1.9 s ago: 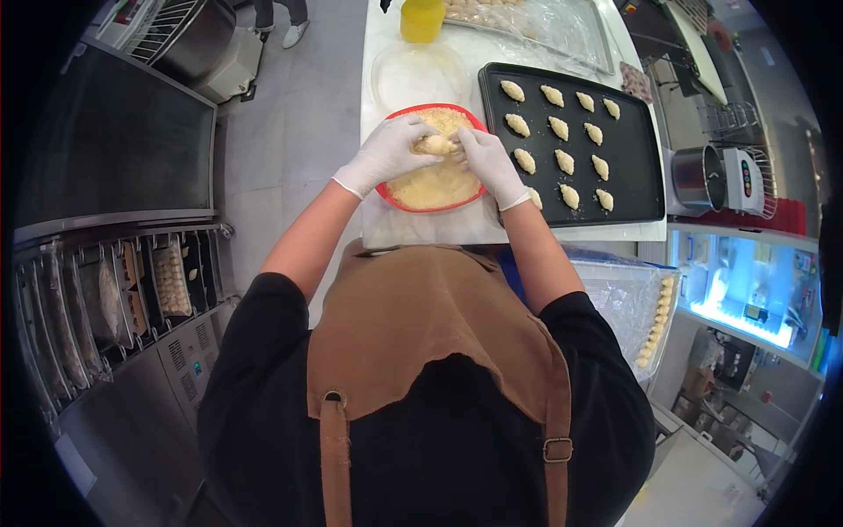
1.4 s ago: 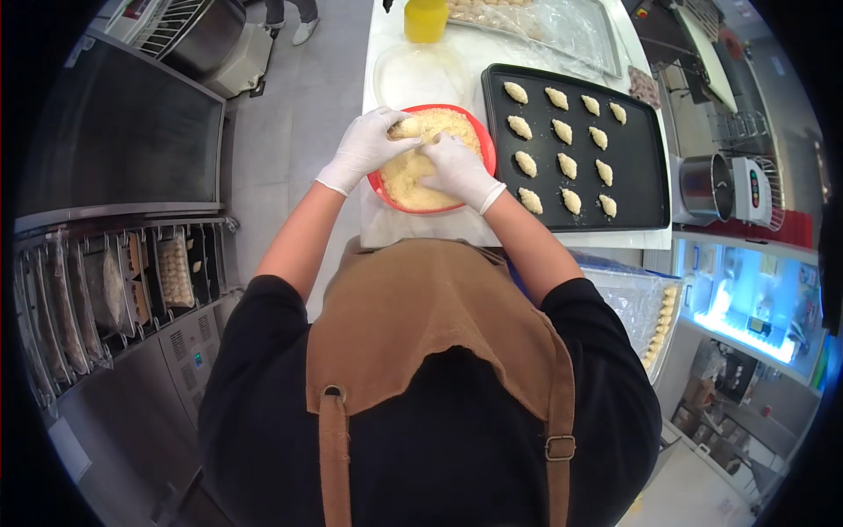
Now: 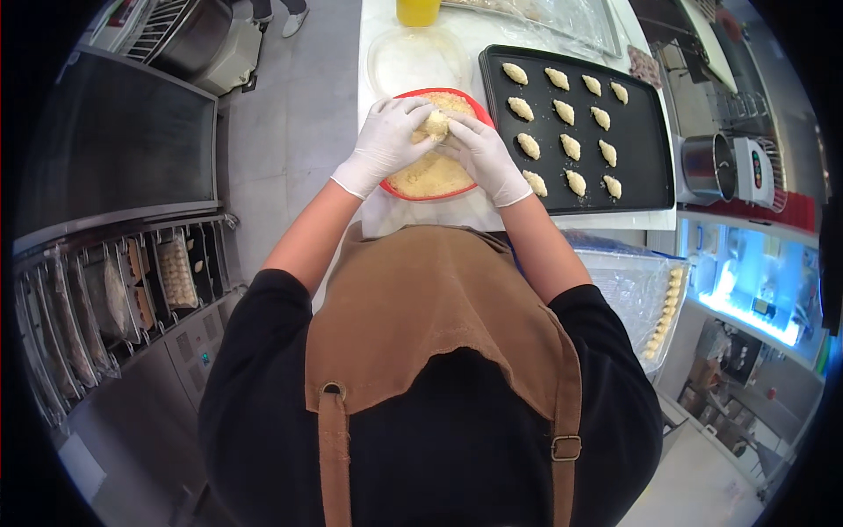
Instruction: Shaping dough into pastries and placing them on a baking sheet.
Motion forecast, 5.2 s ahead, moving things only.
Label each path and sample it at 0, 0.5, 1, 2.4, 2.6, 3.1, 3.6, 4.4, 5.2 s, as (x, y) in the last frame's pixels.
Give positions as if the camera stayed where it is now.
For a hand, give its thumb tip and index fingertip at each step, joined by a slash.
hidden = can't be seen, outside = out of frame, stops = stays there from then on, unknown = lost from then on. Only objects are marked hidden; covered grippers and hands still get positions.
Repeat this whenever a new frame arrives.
small croissant-shaped dough piece: (433, 124) (441, 124) (424, 124) (429, 125) (427, 124) (429, 128) (424, 123) (419, 138) (428, 152)
yellow spray bottle with black pump: (418, 9) (418, 9) (418, 9) hidden hidden hidden hidden hidden outside
left hand: (433, 136)/(435, 107) (428, 145)/(432, 112) (418, 131)/(425, 110) (431, 143)/(424, 138) (429, 143)/(426, 135) (428, 139)/(423, 126) (425, 140)/(423, 122) (424, 154)/(423, 131) (432, 159)/(430, 139)
right hand: (455, 123)/(439, 116) (460, 124)/(444, 115) (455, 136)/(448, 134) (457, 117)/(447, 111) (455, 111)/(441, 107) (469, 116)/(457, 107) (448, 139)/(450, 113) (444, 143)/(457, 123) outside

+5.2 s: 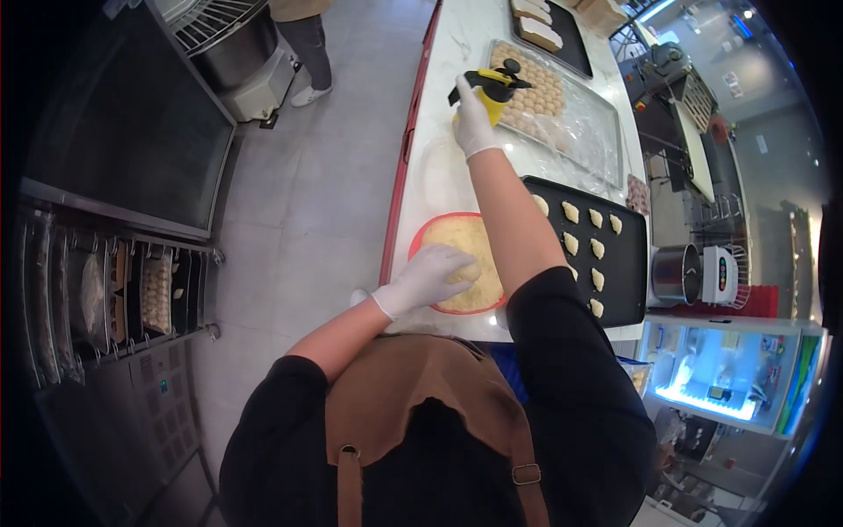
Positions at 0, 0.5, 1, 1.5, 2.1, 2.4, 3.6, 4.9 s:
small croissant-shaped dough piece: (464, 271) (366, 233) (298, 220) (298, 228) (319, 237) (379, 240) (475, 258) (473, 245)
yellow spray bottle with black pump: (487, 103) (452, 87) (308, 215) (317, 218) (457, 102) (463, 99) (469, 147) (469, 147)
left hand: (466, 278)/(468, 261) (373, 244)/(367, 223) (300, 232)/(296, 208) (304, 241)/(299, 217) (323, 253)/(319, 229) (378, 259)/(377, 231) (382, 252)/(380, 233) (441, 255)/(445, 230)
right hand: (465, 80)/(460, 85) (510, 57)/(493, 84) (335, 177)/(375, 182) (336, 178)/(376, 187) (491, 75)/(486, 90) (490, 81)/(487, 93) (465, 283)/(477, 256) (478, 242)/(475, 240)

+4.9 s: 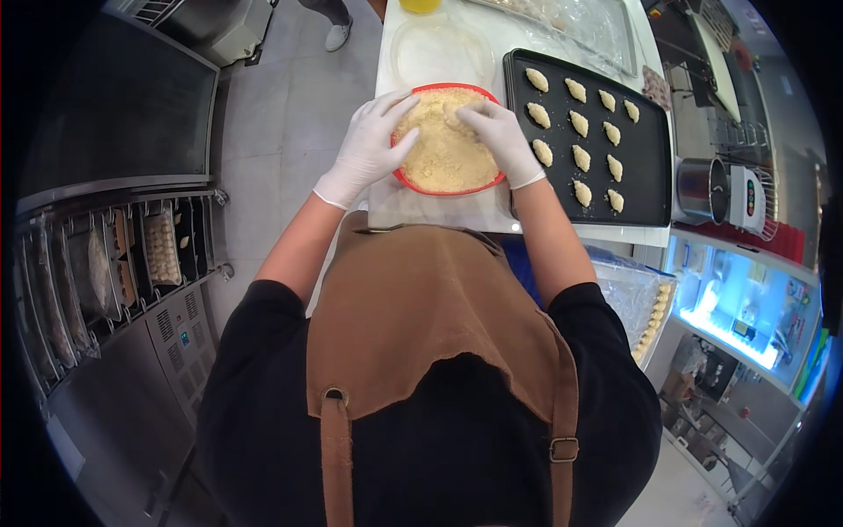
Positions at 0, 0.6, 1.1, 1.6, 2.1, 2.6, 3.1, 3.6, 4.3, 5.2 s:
small croissant-shaped dough piece: (457, 120) (445, 129) (414, 114) (446, 118) (460, 124) (455, 119) (473, 121) (471, 122) (620, 127) (639, 149)
left hand: (414, 129)/(416, 101) (436, 143)/(440, 118) (415, 124)/(414, 103) (444, 137)/(446, 115) (452, 141)/(453, 117) (450, 135)/(453, 108) (443, 135)/(444, 101) (441, 142)/(451, 102) (433, 143)/(443, 116) (406, 134)/(412, 132)
right hand: (461, 115)/(460, 115) (465, 126)/(462, 122) (454, 159)/(451, 137) (475, 101)/(467, 101) (495, 88)/(477, 91) (490, 109)/(473, 116) (481, 119)/(472, 117) (483, 121)/(475, 121) (629, 133)/(619, 126) (598, 139)/(592, 136)

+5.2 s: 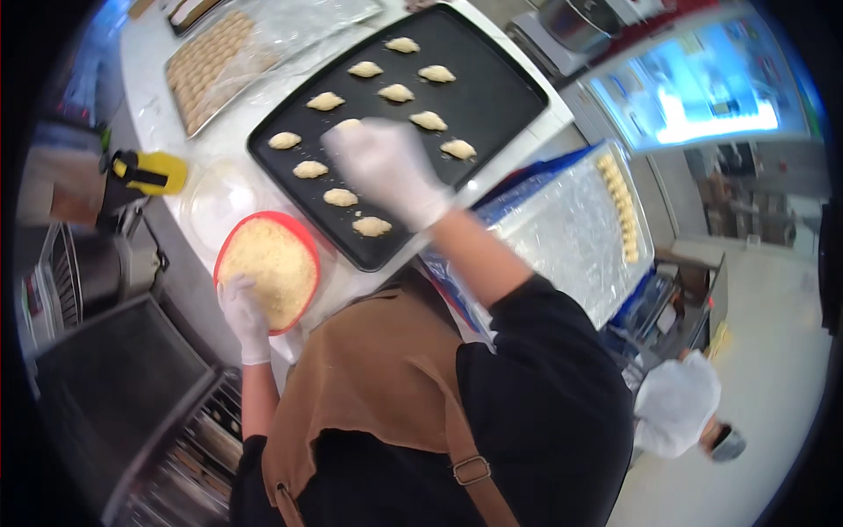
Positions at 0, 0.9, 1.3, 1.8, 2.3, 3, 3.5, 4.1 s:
yellow spray bottle with black pump: (153, 173) (153, 173) (153, 173) (153, 173) (125, 154) (642, 229) (645, 267) (645, 292)
left hand: (249, 286)/(253, 279) (239, 271)/(229, 247) (251, 281)/(240, 258) (283, 273)/(263, 253) (281, 274)/(263, 259) (267, 275)/(259, 259) (260, 274)/(253, 259) unknown
right hand: (351, 149)/(347, 151) (640, 257)/(634, 265) (639, 249)/(642, 254) (196, 168)/(203, 136) (143, 99)/(150, 109) (672, 179)/(660, 202) (673, 219)/(661, 239) (678, 249)/(665, 266)

